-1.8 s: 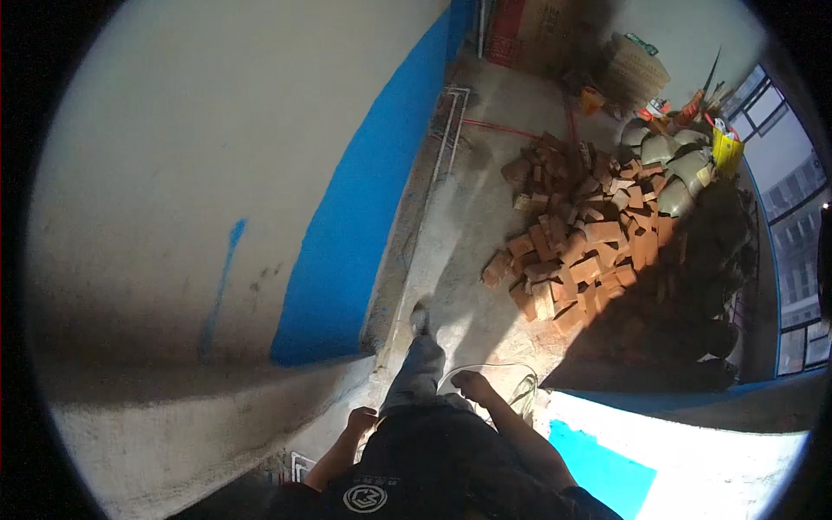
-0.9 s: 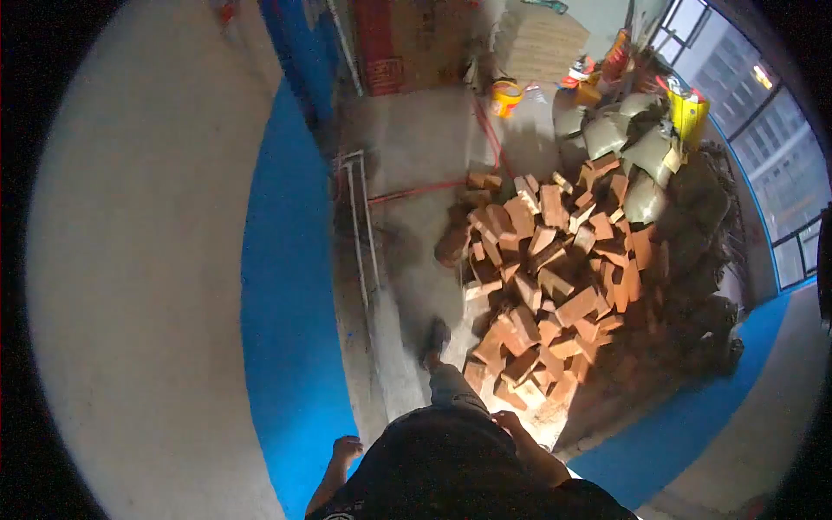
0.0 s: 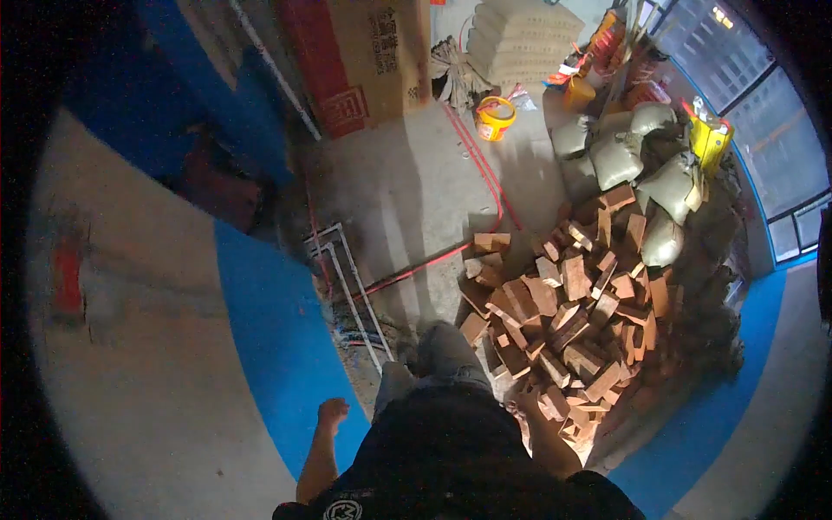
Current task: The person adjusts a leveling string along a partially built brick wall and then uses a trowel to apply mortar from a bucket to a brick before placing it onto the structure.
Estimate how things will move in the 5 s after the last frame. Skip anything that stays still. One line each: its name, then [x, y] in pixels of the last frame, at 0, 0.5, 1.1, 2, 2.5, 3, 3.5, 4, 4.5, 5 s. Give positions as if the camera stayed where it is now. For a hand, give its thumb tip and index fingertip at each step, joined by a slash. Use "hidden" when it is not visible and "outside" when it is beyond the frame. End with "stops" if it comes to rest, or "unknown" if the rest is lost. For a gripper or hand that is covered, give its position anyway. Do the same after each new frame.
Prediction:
left hand: [330, 415]/[327, 418] [319, 347]/[321, 350] [319, 236]/[321, 242] [330, 160]/[329, 165] [344, 166]/[343, 172] [349, 202]/[350, 208] [349, 197]/[351, 200] [354, 211]/[351, 209] [356, 199]/[355, 204] [347, 184]/[350, 190]
right hand: [493, 395]/[491, 402] [464, 282]/[462, 285] [489, 265]/[489, 271] [457, 233]/[455, 237] [474, 213]/[475, 221] [509, 192]/[509, 197] [482, 178]/[484, 182] [441, 144]/[443, 148] [453, 149]/[454, 153] [480, 193]/[478, 196]

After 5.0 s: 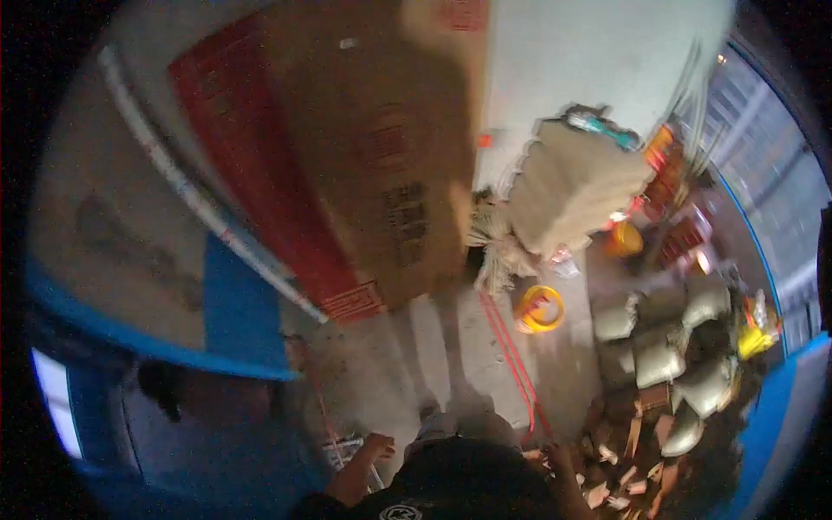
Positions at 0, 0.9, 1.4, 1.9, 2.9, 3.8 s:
left hand: [395, 436]/[398, 442] [493, 379]/[487, 384] [521, 354]/[513, 356] [582, 261]/[580, 266] [620, 230]/[617, 231] [657, 237]/[653, 236]
right hand: [544, 447]/[541, 449] [583, 445]/[581, 447] [576, 454]/[575, 455] [637, 375]/[638, 374] [679, 295]/[676, 298] [695, 283]/[692, 285]

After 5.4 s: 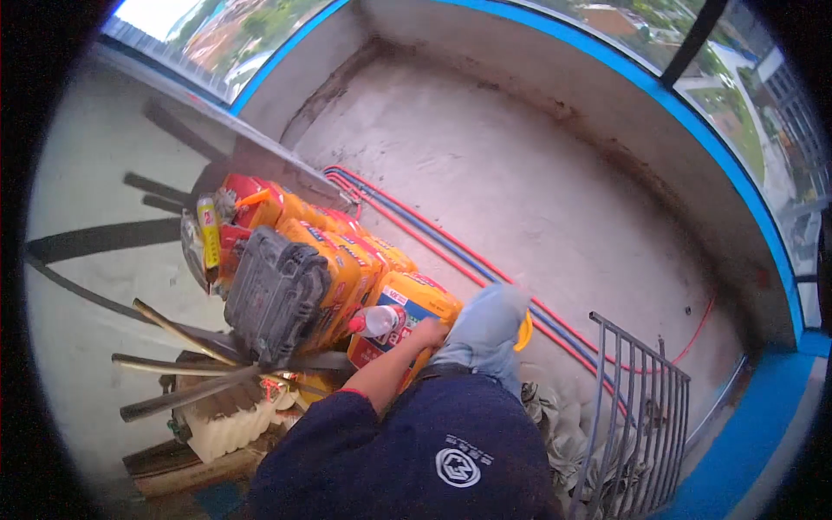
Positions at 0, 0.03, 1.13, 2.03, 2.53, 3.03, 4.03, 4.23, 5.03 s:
left hand: [441, 343]/[437, 340] [446, 336]/[442, 334] [479, 230]/[474, 230] [580, 276]/[575, 276] [593, 293]/[574, 308] [587, 280]/[578, 278] [615, 266]/[617, 266] [630, 243]/[629, 245] [577, 267]/[575, 267]
right hand: [542, 441]/[537, 448] [545, 440]/[539, 447] [641, 271]/[634, 279] [624, 191]/[627, 196] [591, 188]/[592, 185] [621, 213]/[624, 213] [500, 153]/[508, 151] [480, 186]/[481, 184] [434, 282]/[432, 272]

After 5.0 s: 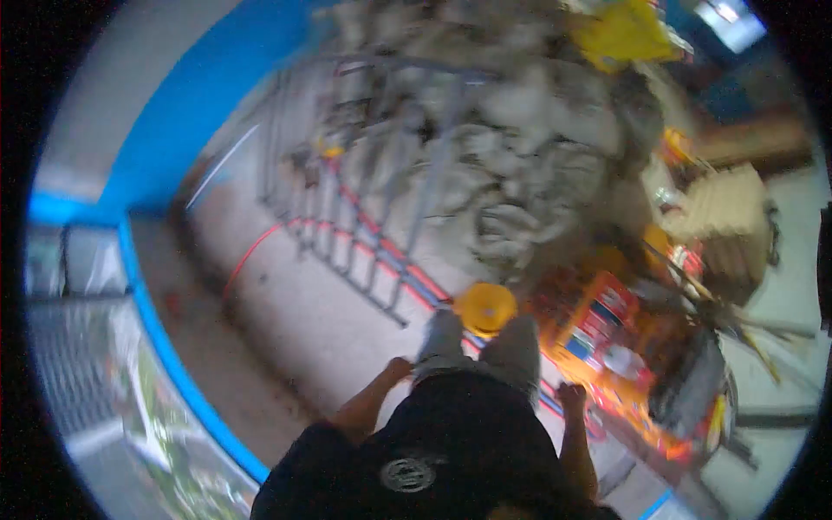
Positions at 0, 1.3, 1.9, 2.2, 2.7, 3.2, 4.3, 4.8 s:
left hand: [407, 369]/[407, 367] [508, 237]/[505, 238] [617, 183]/[613, 184] [668, 161]/[665, 162] [695, 145]/[693, 146] [698, 121]/[694, 120] [635, 44]/[634, 44] [627, 25]/[627, 25]
right hand: [560, 383]/[562, 393] [617, 327]/[616, 319] [621, 287]/[619, 287] [673, 201]/[669, 203] [692, 148]/[693, 150] [707, 135]/[706, 137] [685, 83]/[685, 85] [652, 15]/[653, 17]

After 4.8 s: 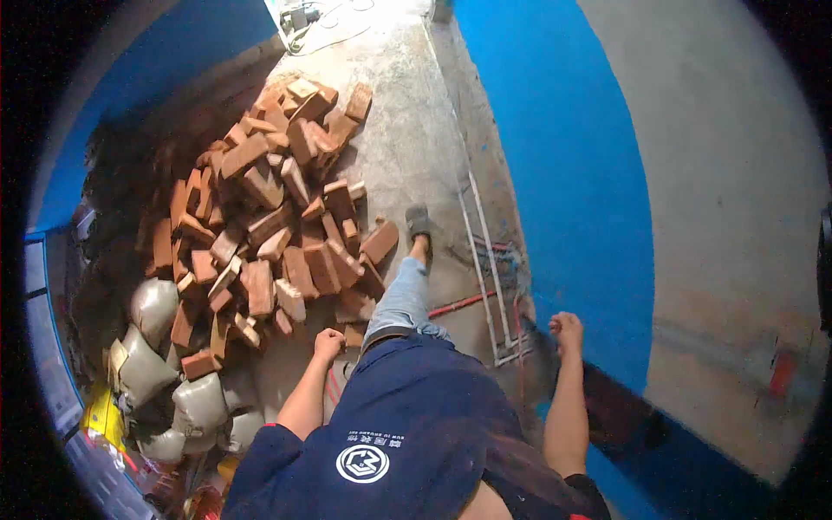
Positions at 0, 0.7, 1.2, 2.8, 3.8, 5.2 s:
left hand: [342, 337]/[343, 337] [338, 103]/[343, 100] [366, 77]/[372, 74] outside outside outside
right hand: [560, 313]/[558, 315] [527, 134]/[526, 137] outside outside outside outside

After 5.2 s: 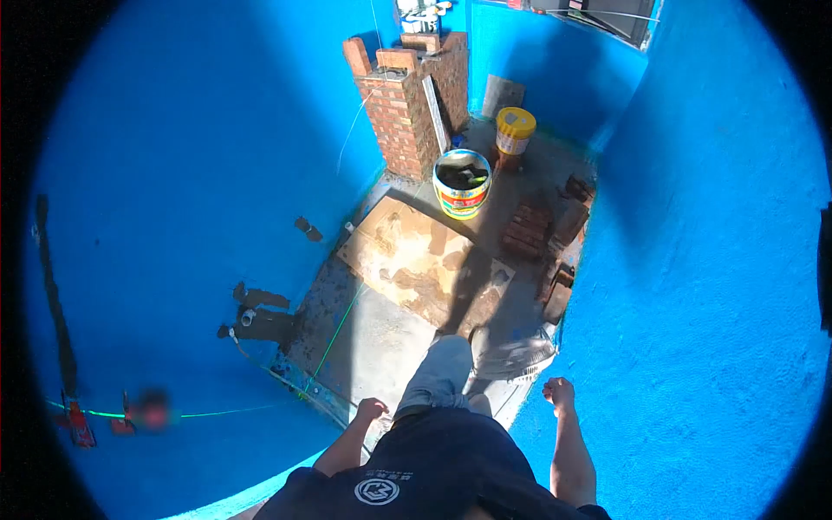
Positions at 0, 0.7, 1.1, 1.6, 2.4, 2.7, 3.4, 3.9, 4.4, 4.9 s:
thin white leveling string: [369, 94] [369, 94] [369, 94] [369, 94] [349, 57] [339, 62] [421, 33] [406, 70] [405, 73] [390, 53]
left hand: [382, 410]/[387, 411] [432, 261]/[431, 260] [426, 233]/[428, 229] [411, 140]/[408, 144] [392, 85]/[391, 89] [423, 95]/[424, 96] [456, 117]/[456, 117] [436, 131]/[437, 132] [440, 137]/[441, 138] [460, 140]/[458, 143]
right hand: [550, 379]/[549, 382] [561, 343]/[558, 347] [534, 367]/[530, 369] [624, 248]/[626, 249] [584, 119]/[584, 122] [521, 86]/[522, 90] [447, 103]/[453, 108] [417, 113]/[417, 117] [413, 112]/[414, 118] [409, 117]/[409, 123]

